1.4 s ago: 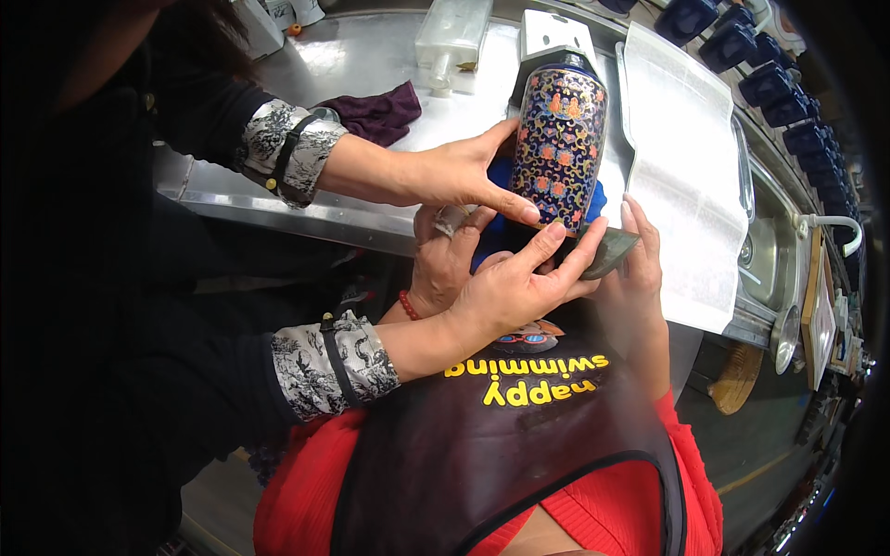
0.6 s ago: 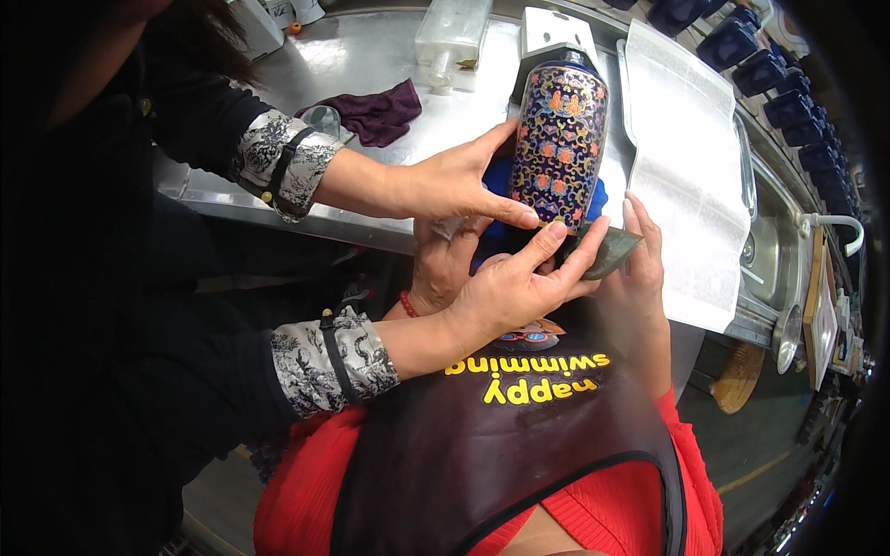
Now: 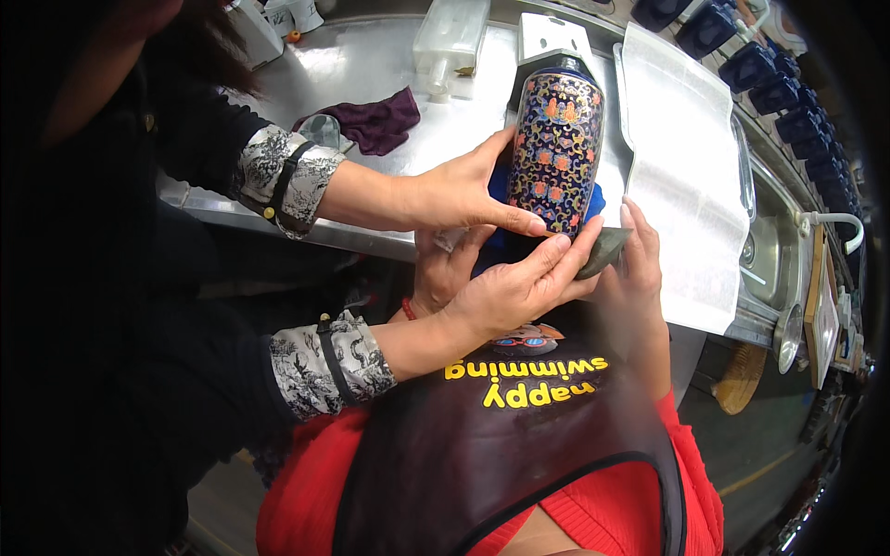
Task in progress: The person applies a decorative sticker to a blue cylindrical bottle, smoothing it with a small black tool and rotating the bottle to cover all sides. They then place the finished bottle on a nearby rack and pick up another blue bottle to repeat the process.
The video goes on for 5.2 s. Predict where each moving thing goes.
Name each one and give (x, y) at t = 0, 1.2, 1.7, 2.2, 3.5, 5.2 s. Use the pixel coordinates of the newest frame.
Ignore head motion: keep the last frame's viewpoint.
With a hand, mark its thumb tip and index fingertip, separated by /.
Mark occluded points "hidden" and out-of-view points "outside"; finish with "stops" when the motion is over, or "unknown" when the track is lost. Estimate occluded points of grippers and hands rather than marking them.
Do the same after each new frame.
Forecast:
left hand: (562, 255)/(597, 239) (568, 310)/(573, 273) (576, 307)/(579, 287) (590, 272)/(600, 254) (531, 284)/(539, 245) (495, 279)/(499, 248)
right hand: (596, 254)/(622, 204) (597, 262)/(627, 212) (600, 258)/(630, 212) (600, 264)/(627, 218) (598, 268)/(625, 220) (587, 279)/(613, 231)

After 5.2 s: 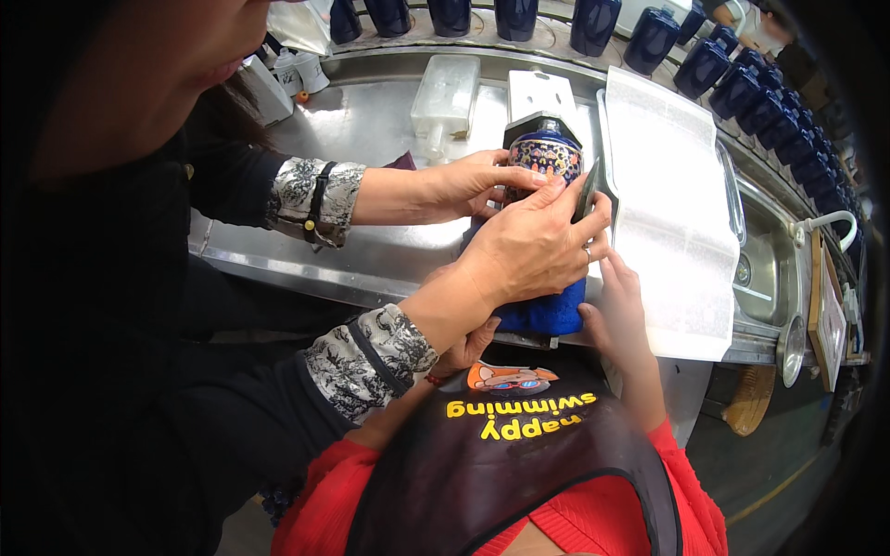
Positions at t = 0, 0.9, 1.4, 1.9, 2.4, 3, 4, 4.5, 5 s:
blue bottle with decorative sticker: (544, 177) (544, 177) (544, 177) (544, 177) (544, 177) (539, 209) (541, 213) (546, 214) (555, 203)
small black scraper with white edge: hidden hidden hidden hidden hidden (614, 282) hidden hidden (552, 270)
left hand: (499, 308)/(502, 282) (484, 330)/(473, 292) (492, 326)/(482, 283) (495, 294)/(536, 315) (498, 313)/(492, 268) (509, 309)/(519, 279) (514, 310)/(525, 282) (521, 314)/(526, 283) (528, 301)/(523, 262)
right hand: (583, 305)/(601, 258) (583, 308)/(600, 261) (582, 306)/(599, 262) (581, 303)/(600, 257) (585, 301)/(605, 253) (602, 285)/(611, 241) (574, 312)/(544, 285) (592, 296)/(574, 256) (575, 299)/(564, 279)

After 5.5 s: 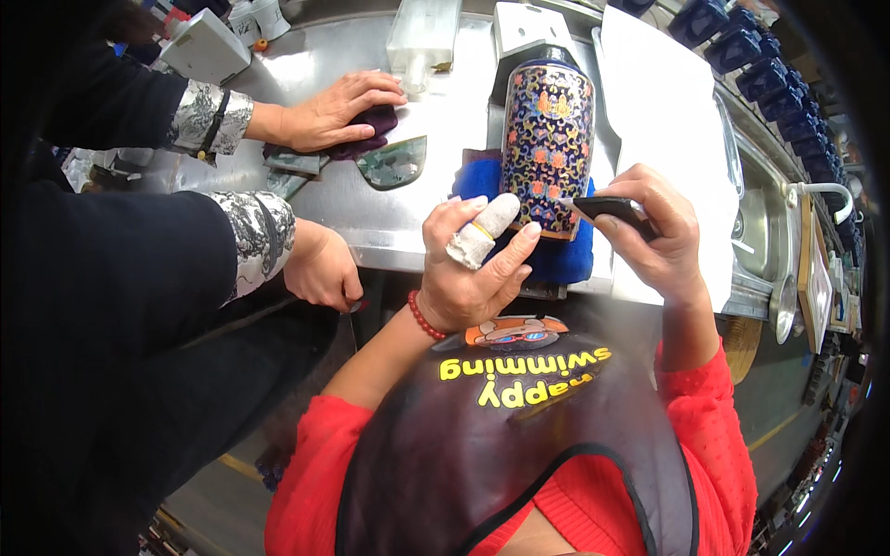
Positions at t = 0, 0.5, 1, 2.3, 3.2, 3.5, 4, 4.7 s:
small black scraper with white edge: (606, 210) (541, 143) (558, 84) hidden hidden hidden hidden hidden
left hand: (520, 265)/(532, 231) (527, 267)/(529, 229) (543, 239)/(506, 169) (555, 165)/(531, 80) (569, 164)/(542, 81) (576, 169)/(525, 66) (590, 175)/(534, 66) (588, 181)/(529, 75)
right hand: (602, 219)/(602, 201) (562, 158)/(563, 144) (558, 113)/(553, 99) (609, 125)/(580, 82) (602, 123)/(568, 76) (616, 126)/(586, 75) (610, 137)/(582, 88) (608, 136)/(582, 87)

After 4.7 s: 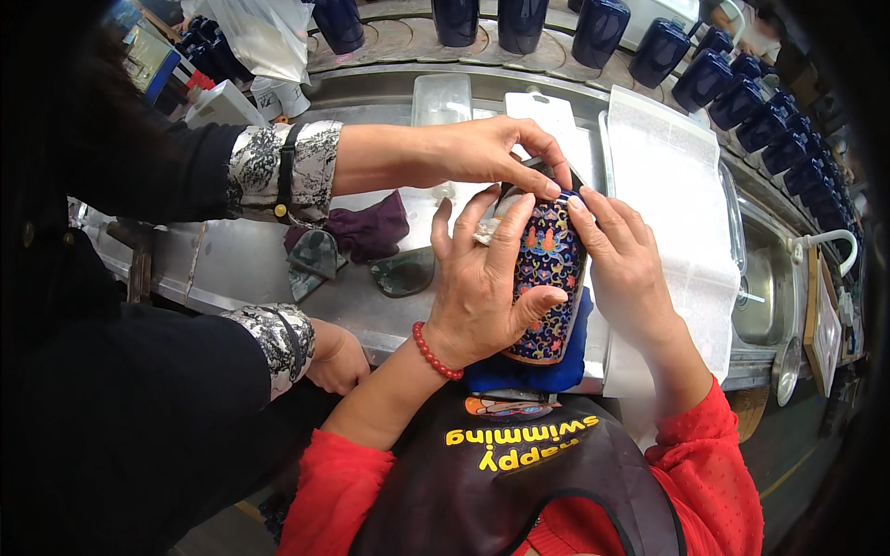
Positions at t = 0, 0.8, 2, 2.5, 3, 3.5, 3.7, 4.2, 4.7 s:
small black scraper with white edge: hidden hidden hidden hidden hidden (620, 247) (573, 247) (535, 324) (539, 272)
left hand: (569, 305)/(523, 197) (552, 305)/(513, 218) (540, 286)/(518, 217) (540, 291)/(518, 218) (543, 303)/(533, 231) (522, 320)/(498, 241) (515, 350)/(484, 269) (536, 357)/(503, 281) (533, 355)/(495, 280)
right hand: (596, 247)/(573, 202) (600, 244)/(581, 194) (615, 257)/(588, 207) (614, 256)/(586, 207) unknown

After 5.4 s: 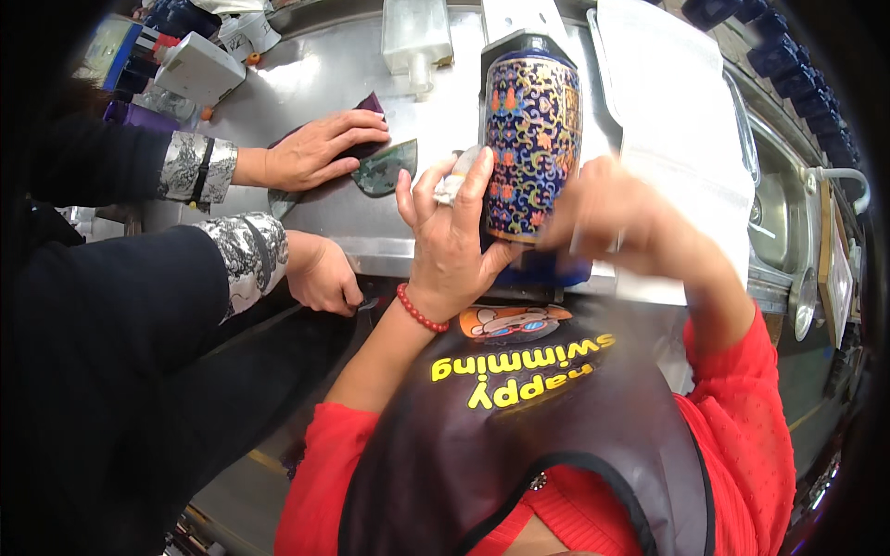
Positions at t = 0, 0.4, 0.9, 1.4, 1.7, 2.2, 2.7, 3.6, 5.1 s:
small black scraper with white edge: (545, 169) (556, 186) (556, 244) (601, 248) (577, 236) (521, 247) (542, 265) (615, 211) (621, 219)
left hand: (536, 246)/(485, 153) (535, 245)/(479, 150) (531, 245)/(475, 151) (500, 266)/(528, 254) (512, 239)/(479, 183) (474, 225)/(458, 172) (475, 248)/(472, 199) (496, 269)/(529, 248) (462, 273)/(474, 241)
right hand: (568, 208)/(558, 205) (576, 250)/(559, 237) (577, 282)/(566, 267) (597, 260)/(597, 236) (586, 252)/(585, 225) (545, 277)/(531, 270) (573, 278)/(557, 265) (607, 221)/(609, 201) (613, 220)/(612, 203)

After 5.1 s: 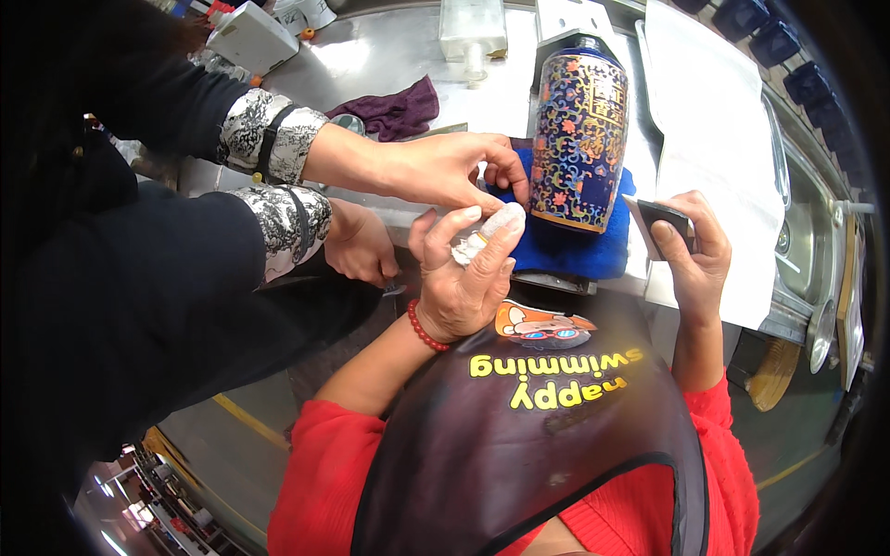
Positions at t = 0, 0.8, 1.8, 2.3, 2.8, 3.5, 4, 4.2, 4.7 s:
blue bottle with decorative sticker: (580, 138) (580, 138) (580, 138) (572, 138) (570, 139) (567, 142) (559, 145) (559, 141) (561, 137)
small black scraper with white edge: (662, 225) (661, 228) (652, 231) (598, 246) (591, 242) (580, 262) (579, 46) (569, 94) (534, 221)
left hand: (500, 262)/(517, 231) (502, 268)/(526, 267) (512, 268)/(529, 262) (551, 222)/(573, 150) (555, 222)/(540, 142) (547, 237)/(510, 150) (541, 239)/(500, 164) (546, 242)/(503, 161) (549, 239)/(511, 161)
right hand: (654, 225)/(655, 208) (652, 225)/(655, 211) (643, 227)/(644, 212) (612, 264)/(608, 244) (606, 262)/(606, 251) (589, 266)/(590, 254) (570, 100)/(585, 101) (563, 202)/(565, 196) (576, 173)/(568, 172)

